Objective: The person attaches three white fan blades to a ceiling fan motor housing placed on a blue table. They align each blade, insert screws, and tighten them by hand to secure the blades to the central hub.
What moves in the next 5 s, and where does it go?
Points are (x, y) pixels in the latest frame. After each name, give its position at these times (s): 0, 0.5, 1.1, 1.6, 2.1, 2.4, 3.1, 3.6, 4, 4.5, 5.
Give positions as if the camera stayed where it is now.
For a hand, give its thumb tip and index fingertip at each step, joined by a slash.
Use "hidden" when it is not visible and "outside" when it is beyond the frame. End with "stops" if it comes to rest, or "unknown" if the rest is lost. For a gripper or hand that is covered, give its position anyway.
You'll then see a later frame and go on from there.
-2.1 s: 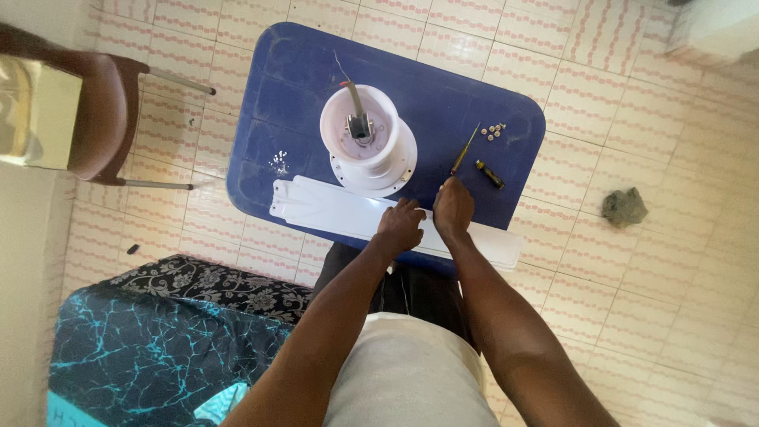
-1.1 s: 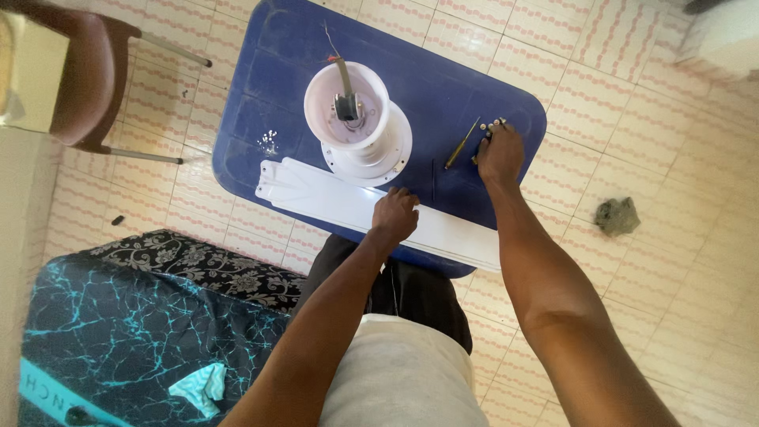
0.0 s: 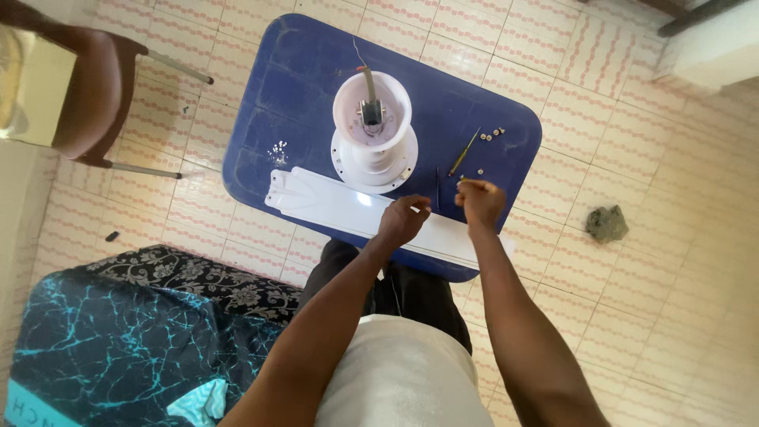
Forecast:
white fan blade: (382, 218) (382, 218) (375, 212) (386, 217) (366, 218) (371, 250) (451, 250) (446, 241) (446, 240) (441, 233) (439, 230)
black and yellow screwdriver handle: (466, 186) (449, 194) (449, 194) (449, 194) (449, 194) (449, 194) (449, 194) (449, 194) hidden hidden hidden
small silver screw: (460, 185) hidden hidden hidden hidden hidden hidden hidden (437, 175) (416, 169) (411, 167)
left hand: (426, 210)/(428, 202) (340, 188)/(340, 180) (284, 174)/(278, 175) (292, 168)/(286, 176) (277, 157)/(281, 170) (331, 159)/(329, 171) (403, 197)/(405, 196) (405, 195)/(402, 200) (406, 196)/(404, 200) (406, 192)/(407, 199) (408, 191)/(400, 197)
right hand: (462, 185)/(462, 187) (403, 218)/(395, 216) (376, 233)/(376, 228) (371, 232)/(373, 228) (388, 194)/(392, 201) (405, 194)/(406, 189) (461, 206)/(465, 209) (465, 200)/(471, 196) (437, 177)/(438, 172) (416, 168)/(419, 165) (412, 167)/(415, 161)

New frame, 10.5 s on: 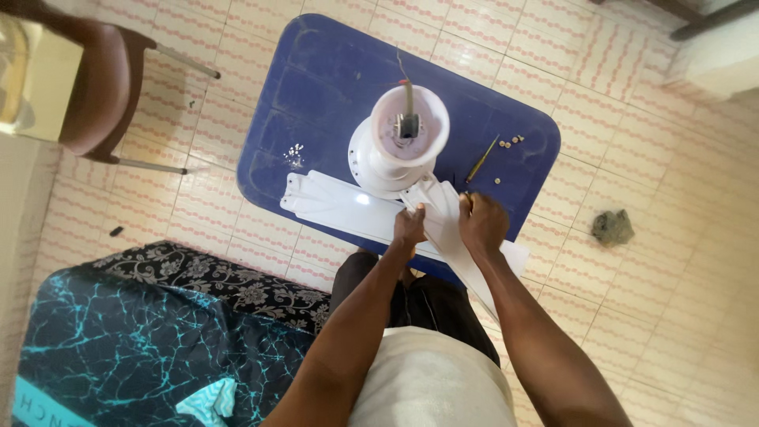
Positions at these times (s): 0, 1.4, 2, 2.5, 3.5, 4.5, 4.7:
white fan blade: (465, 255) (408, 297) (392, 307) (347, 296) (335, 269) (332, 263) (333, 262)
white ceiling fan motor housing: (391, 152) (394, 146) (382, 172) (380, 174) (382, 153) (389, 154) (389, 154)
left hand: (425, 203)/(425, 209) (393, 258)/(391, 267) (371, 278)/(380, 285) (332, 259)/(341, 268) (323, 239)/(323, 251) stops
right hand: (462, 196)/(469, 205) (423, 265)/(430, 270) (405, 282)/(413, 273) (366, 279)/(364, 276) (350, 276)/(344, 282) (384, 202)/(389, 204) (383, 200)/(387, 200)

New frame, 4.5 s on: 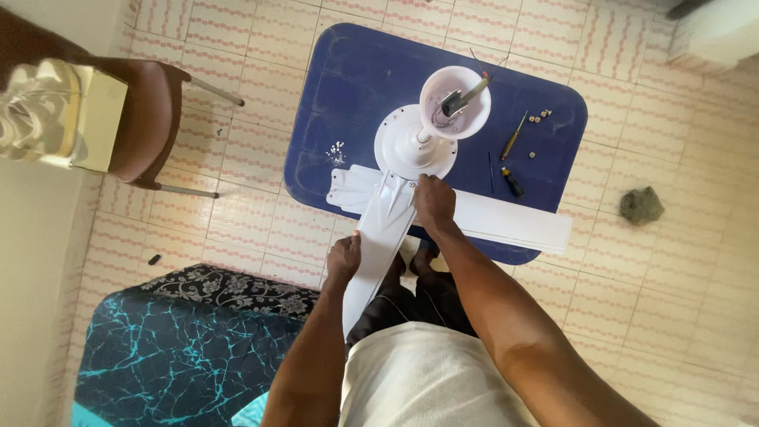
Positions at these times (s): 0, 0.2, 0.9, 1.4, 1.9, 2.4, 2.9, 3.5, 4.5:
right hand: (417, 187)/(422, 189) (416, 186)/(419, 186) (414, 186)/(415, 185) (414, 191)/(413, 194) (410, 190)/(414, 190) (411, 191)/(412, 194) (412, 196)/(416, 186) (413, 189)/(414, 175) (527, 163)/(529, 160)

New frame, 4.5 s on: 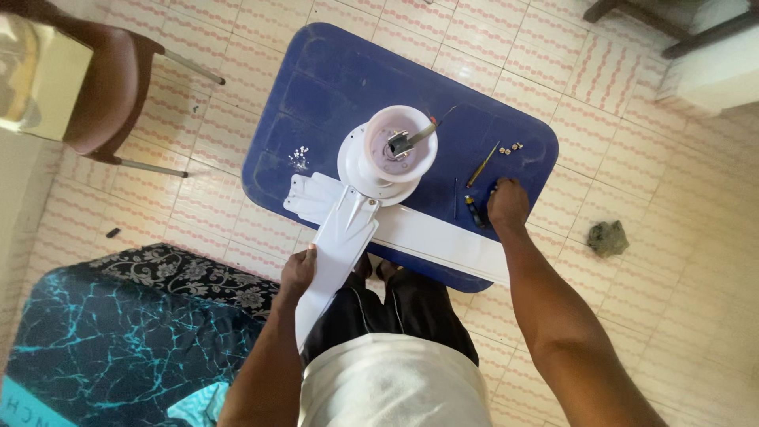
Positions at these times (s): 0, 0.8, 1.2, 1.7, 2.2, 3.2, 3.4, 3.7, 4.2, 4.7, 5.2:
white fan blade: (326, 270) (317, 289) (308, 289) (305, 287) (302, 284) (290, 282) (295, 282) (293, 285) (293, 284) (288, 285) (284, 287)
small silver screw: (497, 185) (381, 200) (359, 189) (359, 192) (358, 191) (351, 187) (350, 187) (349, 187) (349, 186) hidden hidden
left hand: (313, 245)/(317, 262) (316, 242)/(320, 255) (316, 241)/(321, 252) (314, 239)/(318, 248) (313, 238)/(318, 249) (307, 232)/(310, 244) (309, 233)/(312, 243) (307, 234)/(313, 249) (308, 234)/(312, 246) stops
right hand: (496, 189)/(499, 186) (376, 201)/(381, 197) (365, 189)/(362, 186) (359, 197)/(364, 189) (363, 194)/(363, 188) (357, 190)/(357, 187) (356, 188)/(355, 186) (355, 188)/(354, 186) (354, 187)/(355, 184) (372, 207)/(382, 209) (369, 197)/(375, 201)

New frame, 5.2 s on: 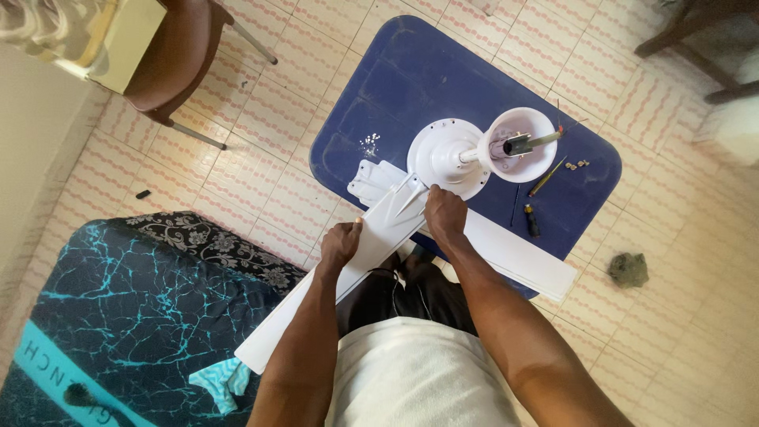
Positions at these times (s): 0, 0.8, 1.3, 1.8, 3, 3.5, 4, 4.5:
right hand: (428, 194)/(433, 199) (424, 199)/(434, 203) (425, 199)/(433, 199) (422, 192)/(418, 189) (418, 184)/(417, 181) (417, 182)/(417, 183) (413, 183)/(420, 183) (420, 182)/(418, 182)

